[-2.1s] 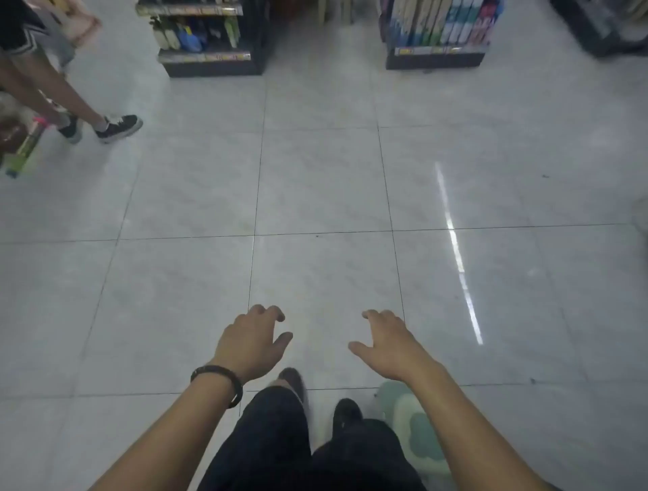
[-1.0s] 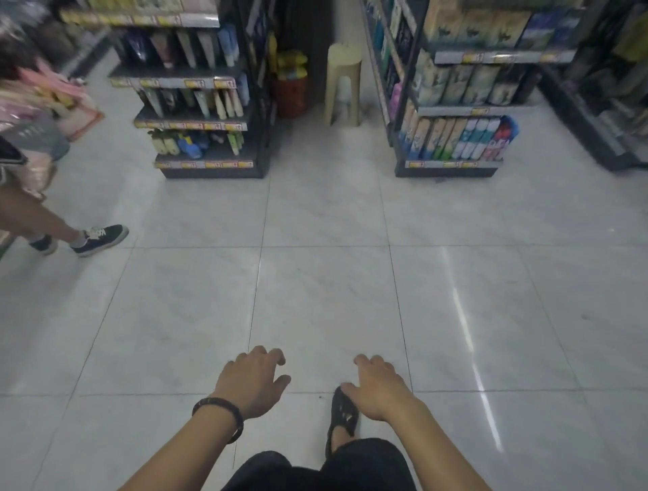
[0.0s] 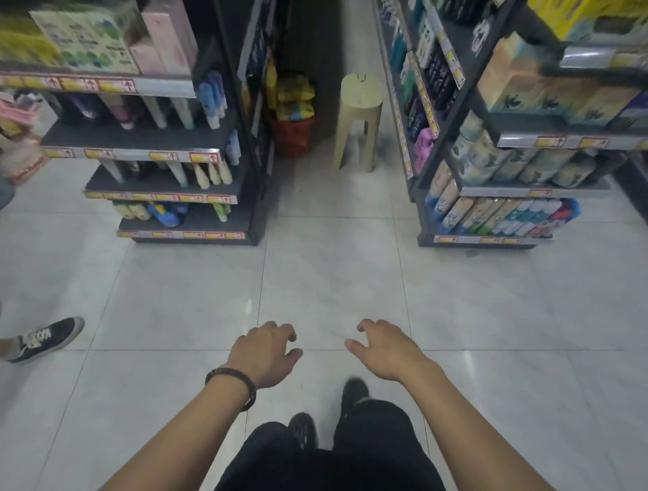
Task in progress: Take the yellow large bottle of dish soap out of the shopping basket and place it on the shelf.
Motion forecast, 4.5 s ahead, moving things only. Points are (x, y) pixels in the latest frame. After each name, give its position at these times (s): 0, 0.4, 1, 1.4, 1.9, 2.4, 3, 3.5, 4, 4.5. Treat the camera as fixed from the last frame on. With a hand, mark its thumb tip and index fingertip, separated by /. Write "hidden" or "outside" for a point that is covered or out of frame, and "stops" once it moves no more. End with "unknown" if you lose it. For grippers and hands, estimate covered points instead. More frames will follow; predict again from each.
left hand: (301, 348)/(293, 337) (322, 208)/(314, 207) (315, 104)/(309, 109) (311, 58)/(305, 64) (312, 22)/(307, 24) (298, 9)/(295, 15) (282, 1)/(276, 11) (279, 16)/(278, 24) (280, 60)/(275, 61) (293, 74)/(285, 69)
right hand: (348, 338)/(360, 325) (361, 219)/(368, 217) (347, 107)/(353, 112) (345, 55)/(347, 61) (345, 26)/(346, 33) (317, 1)/(317, 7) outside (285, 10)/(282, 19) (279, 57)/(268, 57) (292, 58)/(281, 58)

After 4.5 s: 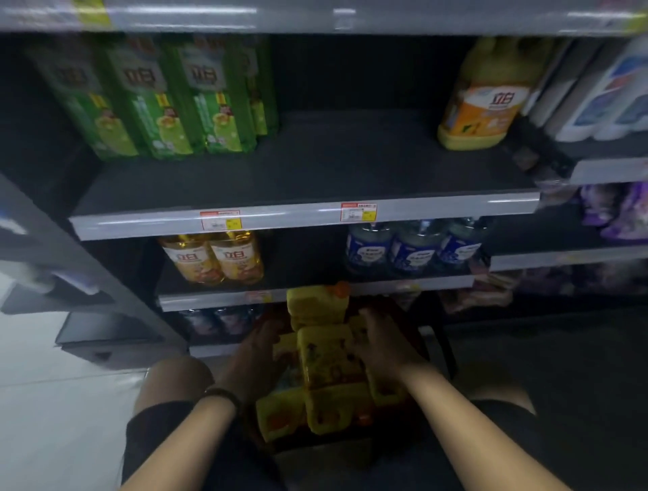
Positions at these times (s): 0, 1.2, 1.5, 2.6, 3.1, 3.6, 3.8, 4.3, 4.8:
yellow dish soap jug with yellow label: (318, 305) (305, 288) (289, 258) outside outside outside stops
left hand: (290, 355)/(290, 328) (278, 276)/(277, 269) (246, 225)/(241, 216) outside outside outside outside (315, 372)/(314, 356) (324, 444)/(319, 411)
right hand: (343, 338)/(355, 310) (324, 300)/(332, 267) (305, 278)/(316, 227) outside outside outside outside (346, 325)/(348, 316) (357, 417)/(358, 387)

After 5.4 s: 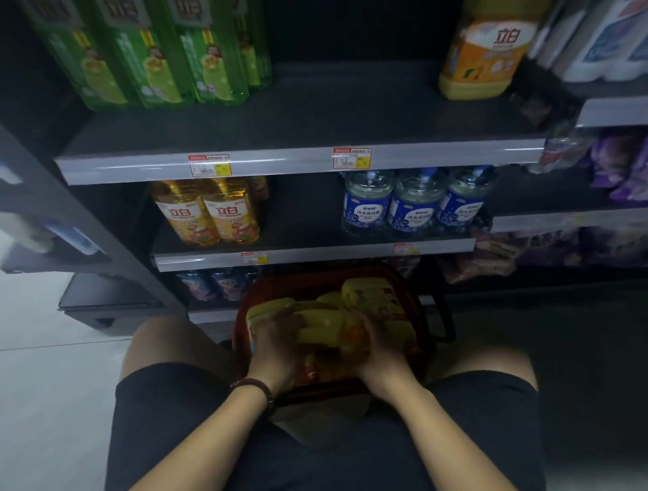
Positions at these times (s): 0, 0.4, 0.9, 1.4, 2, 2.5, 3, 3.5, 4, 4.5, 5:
yellow dish soap jug with yellow label: (326, 332) (317, 322) (223, 127) hidden outside outside outside stops
yellow dish soap jug with yellow label: (379, 309) (379, 309) (379, 309) hidden hidden hidden hidden (387, 321) (388, 317) (384, 326) (357, 316)
left hand: (317, 339)/(308, 319) (311, 301)/(291, 301) (211, 119)/(182, 63) outside outside outside (274, 206)/(270, 198) (384, 367)/(369, 343) (392, 374)/(377, 340) (371, 324)/(367, 303) (341, 278)/(336, 276)
right hand: (334, 356)/(354, 307) (328, 336)/(341, 292) (288, 194)/(305, 131) outside outside outside (315, 133)/(318, 139) (402, 346)/(395, 336) (419, 377)/(411, 353) (390, 357)/(405, 321) (360, 321)/(372, 284)

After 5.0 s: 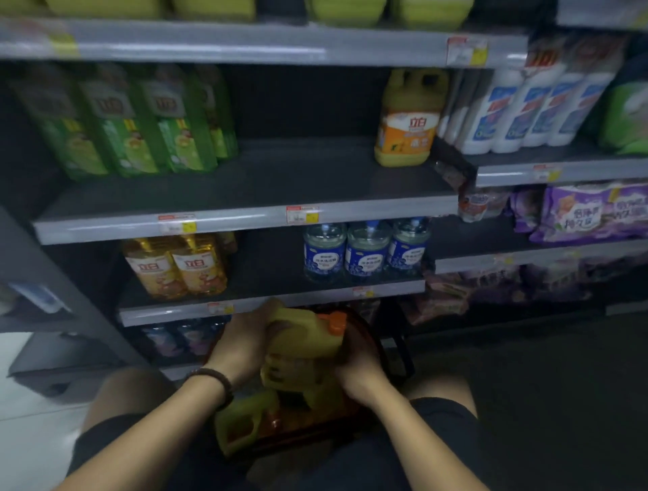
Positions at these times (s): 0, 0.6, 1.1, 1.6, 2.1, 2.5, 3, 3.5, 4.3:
yellow dish soap jug with yellow label: (302, 349) (243, 174) outside outside stops
yellow dish soap jug with blue label: (322, 395) (322, 395) (322, 395) (322, 395) (322, 395) (322, 395) (322, 395) (317, 363) (330, 369)
left hand: (290, 317)/(287, 315) (220, 197)/(195, 152) outside outside outside (227, 115)/(223, 97) (298, 373)/(290, 376) (329, 417)/(327, 393) (318, 379)/(315, 355)
right hand: (312, 358)/(324, 323) (269, 176)/(280, 135) outside outside outside (279, 53)/(282, 44) (334, 361)/(337, 353) (352, 422)/(358, 392) (336, 385)/(346, 362)

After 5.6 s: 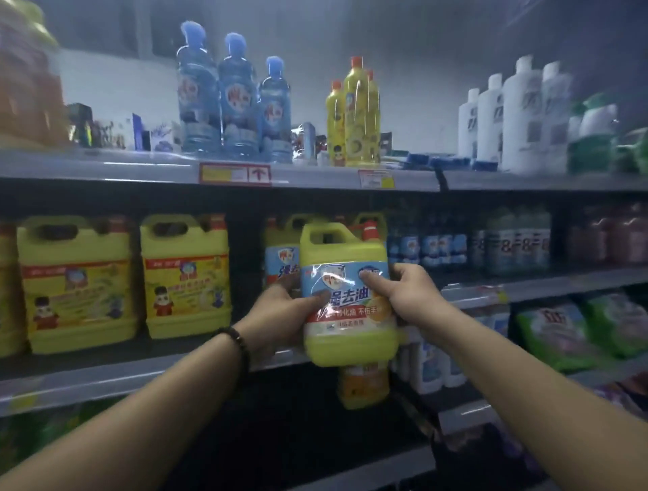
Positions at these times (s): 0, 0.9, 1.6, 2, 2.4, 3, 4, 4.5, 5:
yellow dish soap jug with blue label: (347, 294) (369, 260) stops
yellow dish soap jug with blue label: outside outside outside outside outside outside outside outside (284, 320)
left hand: (331, 295)/(324, 286) (357, 274)/(347, 256) outside outside outside outside outside outside (270, 320)/(257, 305)
right hand: (360, 269)/(365, 276) (383, 266)/(390, 260) (304, 436)/(298, 428) outside outside outside outside outside (299, 292)/(324, 287)

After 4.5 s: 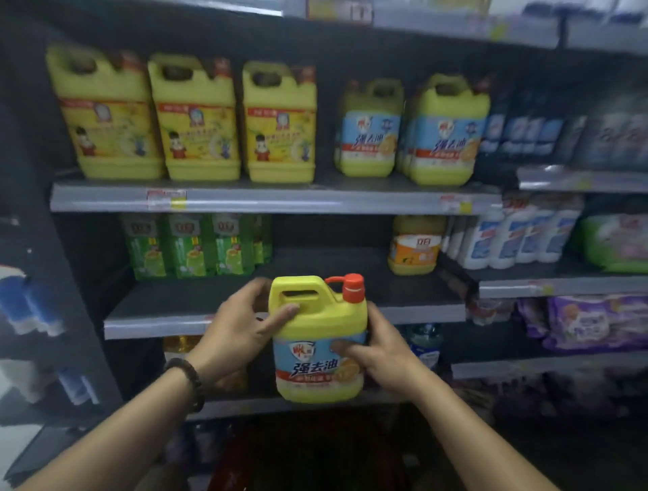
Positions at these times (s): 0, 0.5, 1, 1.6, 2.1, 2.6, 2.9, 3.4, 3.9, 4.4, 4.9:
yellow dish soap jug with blue label: (319, 339) (375, 167) (376, 137) stops
yellow dish soap jug with orange label: outside outside outside outside outside outside outside outside outside (354, 477) (355, 389)
left hand: (298, 306)/(286, 292) (366, 155)/(352, 147) (374, 124)/(366, 118) (362, 155)/(349, 140) (330, 336)/(328, 337) outside outside unknown
right hand: (334, 346)/(341, 309) (396, 130)/(412, 137) (397, 129)/(402, 121) (382, 146)/(400, 143) (366, 347)/(374, 352) outside outside outside outside outside/(375, 455) (372, 402)/(375, 369)

